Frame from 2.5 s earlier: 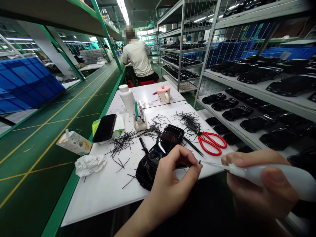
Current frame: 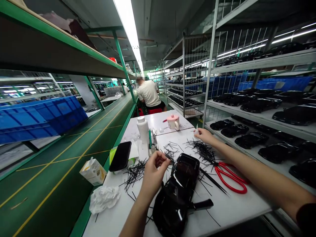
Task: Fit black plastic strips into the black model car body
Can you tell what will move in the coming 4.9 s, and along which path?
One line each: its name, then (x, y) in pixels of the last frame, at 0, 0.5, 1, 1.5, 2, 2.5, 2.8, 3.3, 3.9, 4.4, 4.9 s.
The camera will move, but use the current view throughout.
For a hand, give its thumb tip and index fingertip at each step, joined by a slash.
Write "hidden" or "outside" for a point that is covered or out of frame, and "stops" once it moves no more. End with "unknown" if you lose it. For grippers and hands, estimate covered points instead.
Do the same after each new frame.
black tweezers: (213, 180) (213, 180) (219, 164) (219, 161) (220, 164) (231, 198) (238, 208) (239, 222) (240, 218) (234, 201) (242, 191)
tiny black plastic piece: (167, 158) (172, 164) (173, 165) (160, 162) (200, 192) outside outside outside outside (216, 224) hidden
left hand: (170, 159)/(166, 161) (172, 163)/(169, 165) (172, 167)/(167, 170) (175, 174)/(169, 174) (202, 195)/(191, 184) outside/(200, 217) outside/(204, 231) outside outside outside/(204, 223) (174, 176)/(175, 170)
right hand: (192, 133)/(193, 131) (203, 150)/(207, 149) (220, 170)/(217, 162) (207, 167)/(210, 162) (224, 169)/(222, 167) (244, 221)/(235, 203) outside/(240, 219) outside/(242, 233) outside/(239, 230) (249, 208)/(245, 197) (223, 185)/(223, 179)

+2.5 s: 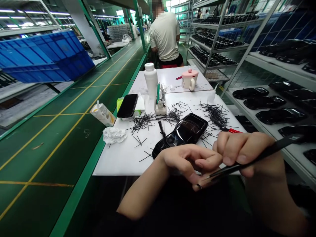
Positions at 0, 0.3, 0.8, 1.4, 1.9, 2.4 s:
black tweezers: (249, 161) (253, 173) (251, 187) (256, 184) (256, 166) (256, 156)
tiny black plastic piece: (199, 186) (198, 197) (196, 205) (196, 205) (210, 175) hidden
left hand: (193, 190)/(192, 166) (189, 200)/(194, 176) (193, 207)/(193, 181) (182, 204)/(191, 181) (197, 192)/(195, 170) (174, 130)/(176, 125)
right hand: (247, 181)/(247, 165) (246, 195)/(246, 180) (245, 202)/(246, 193) (242, 199)/(242, 190) (266, 174)/(267, 164) (227, 146)/(230, 141)

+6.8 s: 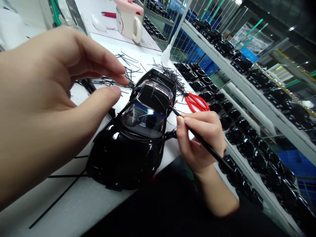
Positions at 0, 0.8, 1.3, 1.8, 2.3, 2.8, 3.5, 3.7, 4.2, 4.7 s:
black tweezers: (204, 144) (201, 140) (203, 140) (208, 139) (208, 139) (207, 140) (205, 141) (207, 143) (211, 149) (219, 121)
right hand: (179, 120)/(180, 125) (180, 120)/(181, 127) (179, 121)/(181, 128) (180, 121)/(180, 128) (180, 121)/(181, 128) (180, 122)/(181, 127) (180, 122)/(181, 128) (179, 122)/(180, 128) (180, 126)/(183, 135) (183, 117)/(191, 121)

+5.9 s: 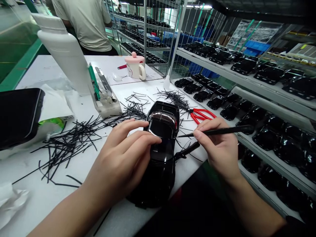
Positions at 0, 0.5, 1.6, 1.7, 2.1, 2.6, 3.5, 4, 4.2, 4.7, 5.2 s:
black tweezers: (215, 132) (213, 122) (186, 116) (183, 114) (185, 116) (188, 118) stops
thin black plastic strip: hidden hidden hidden hidden hidden hidden (189, 119) (190, 128) (190, 129) stops
left hand: (146, 146)/(157, 145) (145, 149)/(161, 136) (173, 133)/(179, 118) (172, 132)/(182, 118) (174, 137)/(188, 125) (178, 142)/(191, 132) (184, 125)/(176, 110) (184, 131)/(178, 112) (183, 132)/(180, 114) (184, 133)/(182, 116) (187, 134)/(185, 118)
right hand: (195, 132)/(201, 134) (196, 126)/(200, 128) (188, 124)/(192, 126) (182, 118)/(186, 121) (167, 118)/(171, 119) (163, 107)/(164, 109) (189, 106)/(192, 116) (193, 124)/(194, 131) (193, 124)/(195, 132) (193, 125)/(194, 132) (191, 128)/(192, 135)

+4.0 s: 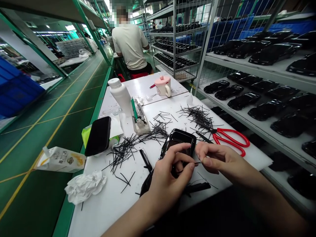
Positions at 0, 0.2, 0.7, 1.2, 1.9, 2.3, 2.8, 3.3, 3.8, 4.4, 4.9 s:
thin black plastic strip: (198, 163) (198, 163) (199, 164) (199, 165) (197, 168) (202, 165) (203, 169) (196, 171) (212, 176) (205, 173) (205, 177)
left hand: (192, 164)/(189, 146) (192, 164)/(191, 147) (193, 165)/(192, 150) (195, 167)/(195, 152) (194, 168)/(190, 166) (183, 166)/(186, 169) (185, 166)/(186, 170) (186, 165)/(184, 171) (180, 159)/(182, 159) (173, 151)/(178, 146) (173, 150)/(179, 146)
right hand: (200, 160)/(203, 164) (201, 161)/(204, 165) (201, 160)/(203, 165) (199, 162)/(202, 167) (198, 169)/(201, 174) (213, 163)/(218, 167) (217, 171)/(222, 174) (193, 170)/(189, 167) (201, 173)/(195, 172) (192, 177)/(186, 171) (195, 179)/(188, 176)

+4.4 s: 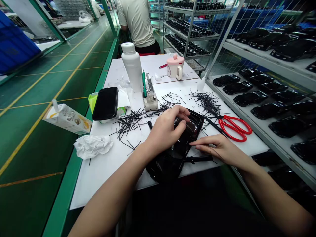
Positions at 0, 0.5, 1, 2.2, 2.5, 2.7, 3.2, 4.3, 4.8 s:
red-handled scissors: (229, 124) (229, 124) (229, 124) (229, 124) (229, 124) (229, 124) (229, 124) (235, 150) (228, 151)
thin black plastic strip: (207, 147) (207, 149) (206, 150) (207, 151) (208, 151) (207, 151) (208, 139) (203, 130) (204, 132)
left hand: (182, 121)/(189, 117) (183, 121)/(189, 117) (184, 122)/(190, 118) (197, 144)/(206, 144) (201, 145)/(205, 145) (201, 145)/(204, 145) (195, 142)/(197, 143) (193, 130)/(185, 131) (194, 131)/(185, 133)
right hand: (195, 148)/(188, 145) (198, 149)/(190, 148) (195, 151)/(187, 151) (207, 146)/(201, 150) (208, 145)/(203, 149) (208, 144)/(201, 148) (219, 135)/(209, 132) (237, 156)/(234, 140) (228, 156)/(224, 142)

